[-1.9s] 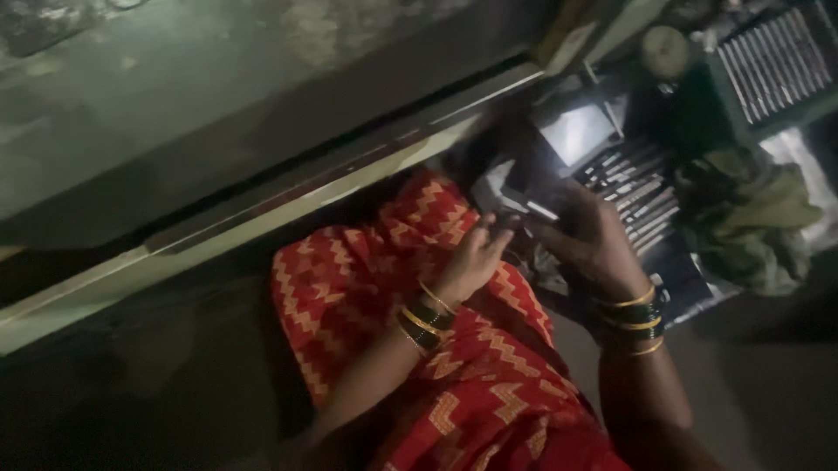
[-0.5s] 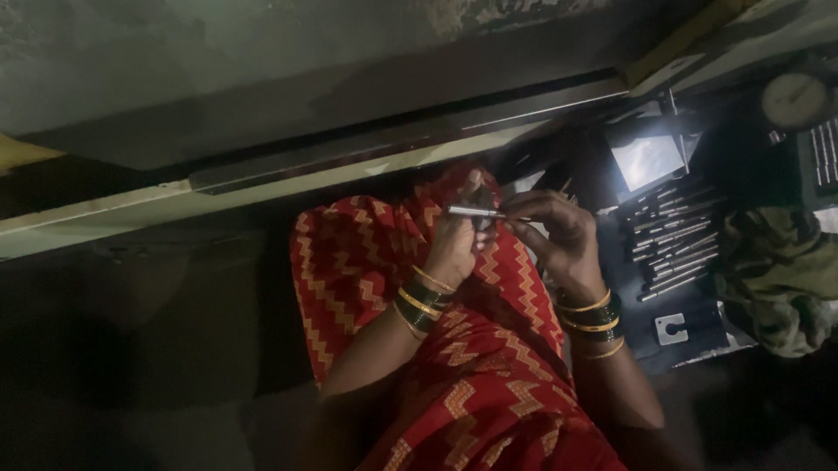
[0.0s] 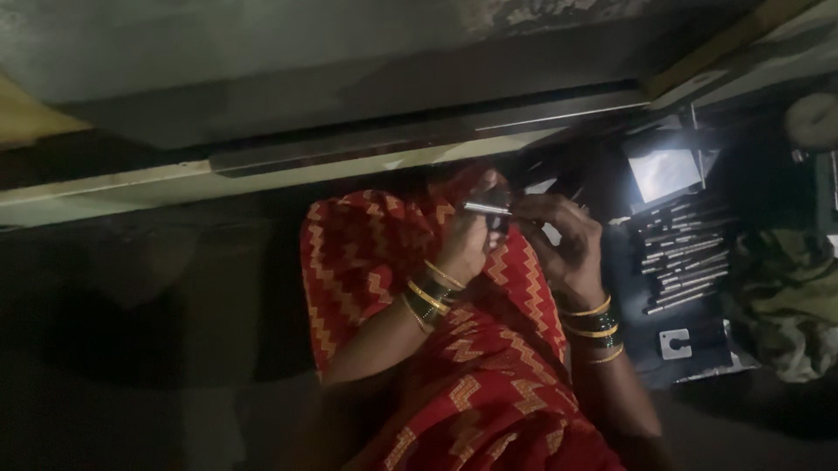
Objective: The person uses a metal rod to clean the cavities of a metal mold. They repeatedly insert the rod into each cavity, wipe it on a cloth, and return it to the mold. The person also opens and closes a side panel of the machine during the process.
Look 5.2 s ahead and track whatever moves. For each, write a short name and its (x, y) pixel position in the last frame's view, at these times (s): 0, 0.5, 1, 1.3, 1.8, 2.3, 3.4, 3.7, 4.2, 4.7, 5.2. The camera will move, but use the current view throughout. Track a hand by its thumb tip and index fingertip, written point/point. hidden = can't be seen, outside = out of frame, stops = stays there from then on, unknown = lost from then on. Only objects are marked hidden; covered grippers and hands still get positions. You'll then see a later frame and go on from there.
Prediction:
shiny machined steel rod: (492, 209) (489, 208) (490, 209) (503, 202) (499, 216) (526, 230) (520, 256) (548, 279) (646, 276) (714, 330) outside
C-shaped metal snap gauge: (496, 213) (494, 216) (495, 217) (500, 222) (501, 210) (511, 225) (521, 244) (488, 212) (629, 262) (695, 336) (729, 323)
left hand: (489, 181)/(501, 202) (488, 180)/(503, 199) (491, 180)/(505, 204) (492, 196)/(479, 167) (513, 220)/(520, 191) (498, 243)/(519, 201) (527, 208)/(519, 223) (491, 175)/(496, 197) (617, 243)/(605, 260) (626, 301)/(618, 314) (629, 288)/(621, 303)
right hand: (518, 225)/(515, 211) (516, 220)/(514, 216) (520, 222)/(518, 220) (522, 223)/(525, 211) (524, 230)/(523, 224) (515, 260)/(515, 226) (504, 253)/(522, 254) (521, 267)/(550, 274) (622, 279)/(619, 265) (700, 333)/(717, 332) outside

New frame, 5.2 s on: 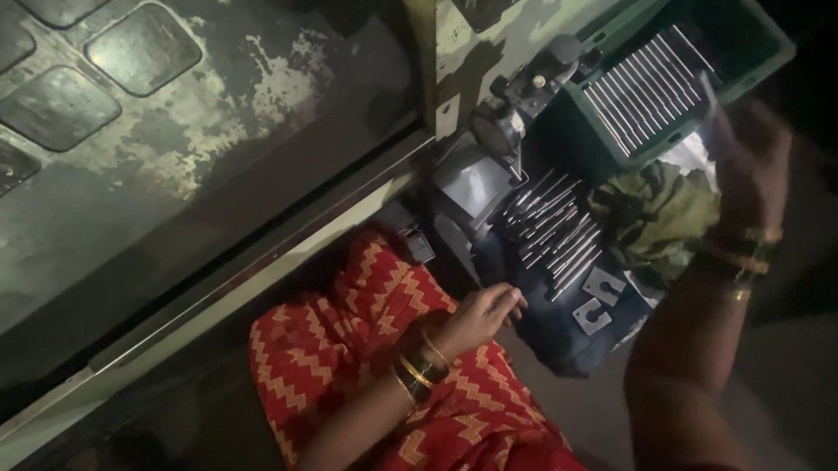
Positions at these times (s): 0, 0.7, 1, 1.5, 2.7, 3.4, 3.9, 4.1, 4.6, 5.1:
shiny machined steel rod: (710, 97) hidden hidden hidden (683, 72) stops
plain steel rod: hidden hidden hidden hidden hidden hidden hidden hidden (559, 238) (442, 232)
left hand: (517, 292)/(524, 306) (507, 277)/(517, 288) (507, 275)/(515, 286) (508, 279)/(514, 287) (495, 278)/(504, 286) (487, 290)/(498, 296) (480, 287)/(490, 294) (476, 288)/(486, 294) (458, 278)/(470, 283) (374, 256)/(381, 246)
right hand: (713, 116)/(706, 133) (735, 43)/(736, 40) (730, 47)/(748, 49) (725, 57)/(741, 57) (749, 33)/(752, 28) (563, 248)/(578, 220) (567, 239)/(577, 220) (579, 230)/(590, 218) (550, 263)/(555, 228) (412, 241)/(413, 245)

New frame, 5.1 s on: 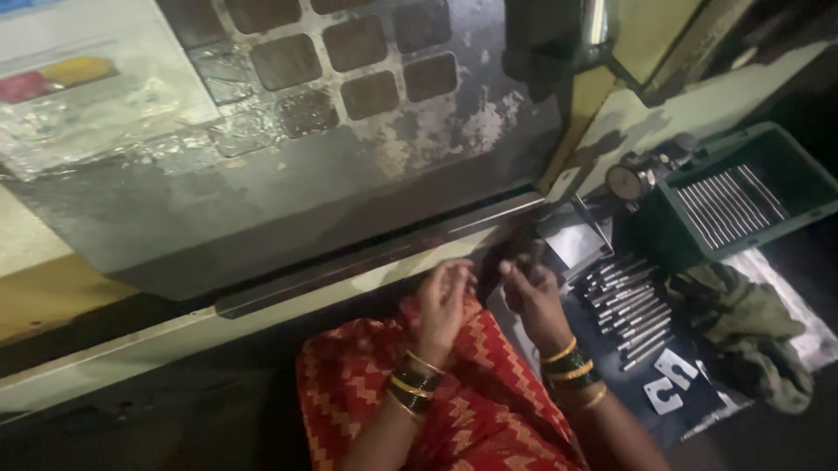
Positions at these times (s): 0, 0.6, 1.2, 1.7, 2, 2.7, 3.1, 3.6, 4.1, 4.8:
plain steel rod: (534, 262) (541, 138) outside outside stops
left hand: (466, 271)/(472, 265) (311, 104)/(314, 96) (290, 16)/outside (296, 29)/outside (290, 23)/outside (287, 20)/outside (291, 23)/outside (290, 24)/outside (289, 22)/outside (287, 23)/outside
right hand: (507, 263)/(504, 269) (516, 114)/(496, 87) outside outside stops

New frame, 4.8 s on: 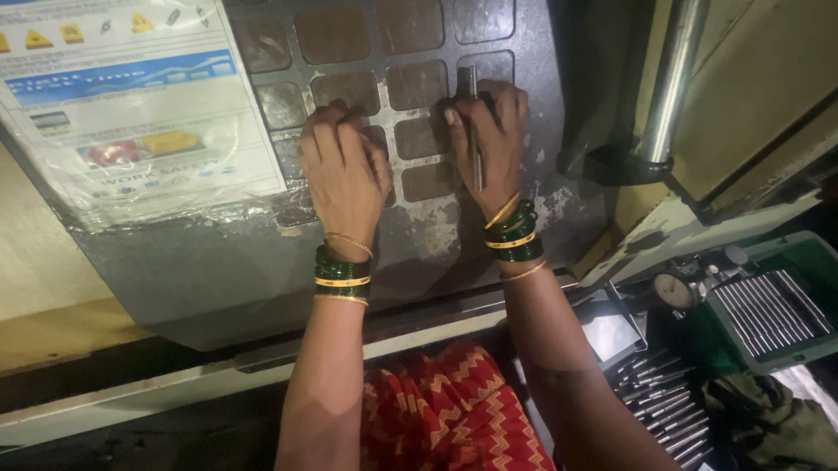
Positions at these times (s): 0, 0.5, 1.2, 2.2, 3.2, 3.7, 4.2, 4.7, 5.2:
plain steel rod: (475, 128) (476, 129) (484, 134) (493, 158) (492, 149) (490, 150) (490, 157) stops
right hand: (451, 112)/(459, 103) (450, 112)/(460, 103) (462, 123)/(461, 112) (510, 148)/(471, 97) (496, 139)/(462, 104) (499, 140)/(454, 101) (512, 144)/(460, 93) stops

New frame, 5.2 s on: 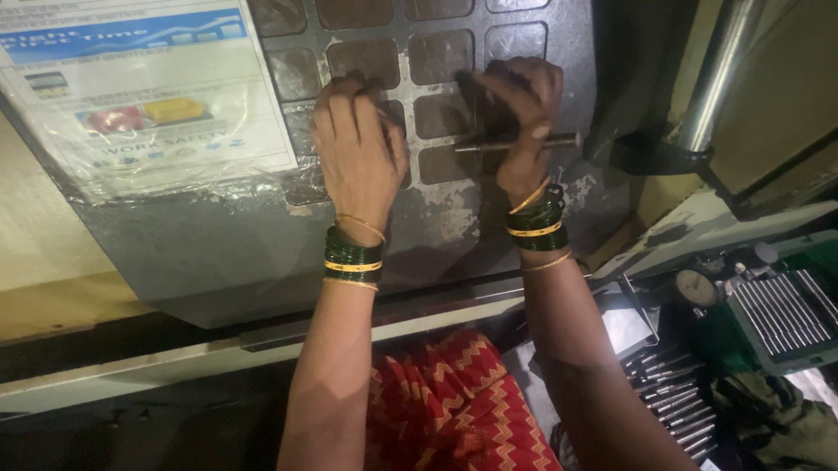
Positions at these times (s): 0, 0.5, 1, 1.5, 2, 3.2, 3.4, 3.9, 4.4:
plain steel rod: (519, 144) (523, 147) (539, 151) (533, 121) (512, 115) stops
left hand: (387, 120)/(372, 96) (388, 119)/(371, 96) (387, 121)/(372, 95) (389, 123)/(372, 100) (389, 124)/(374, 101) (387, 122)/(375, 97) (386, 123)/(377, 94) (391, 126)/(375, 104) (397, 127)/(401, 86)
right hand: (543, 128)/(481, 74) (548, 124)/(482, 75) (594, 131)/(510, 82) (544, 123)/(519, 83) (482, 100)/(490, 81) stops

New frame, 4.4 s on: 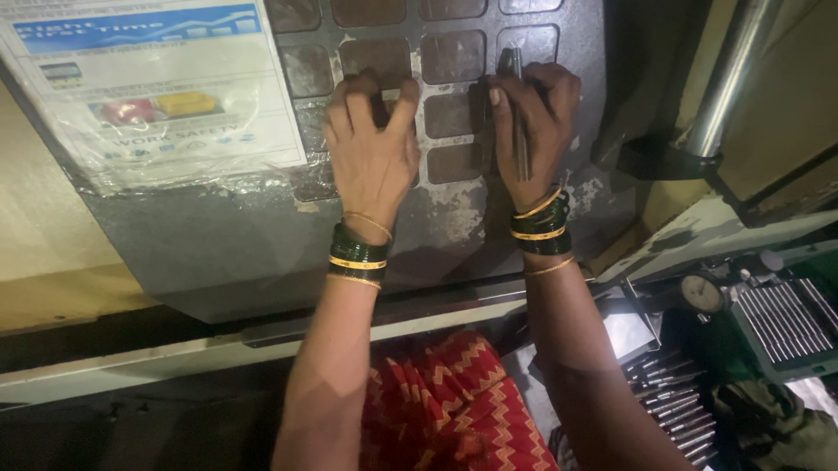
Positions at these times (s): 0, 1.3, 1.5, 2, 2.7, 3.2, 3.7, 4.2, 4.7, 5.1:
plain steel rod: (521, 115) (520, 111) (519, 112) (519, 114) (515, 115) (526, 109) (727, 142) (715, 145) (607, 156) (471, 223)
gray sliding machine door with grid window: (452, 114) (452, 114) (452, 114) (452, 114) (452, 114) (452, 114) (452, 114) (452, 114) (323, 126) (155, 142)
left hand: (405, 124)/(410, 82) (393, 106)/(391, 98) (392, 110)/(388, 99) (387, 118)/(386, 93) (398, 111)/(391, 89) (401, 127)/(393, 91) (400, 129)/(389, 92) (403, 137)/(385, 100) (451, 140)/(449, 127) (396, 132)/(368, 100)
right hand: (495, 93)/(498, 80) (495, 89)/(496, 78) (494, 90)/(496, 78) (494, 93)/(496, 82) (493, 94)/(497, 83) (515, 93)/(503, 80) (713, 124)/(739, 62) (728, 118)/(744, 109) (573, 146)/(561, 139) (423, 208)/(415, 215)

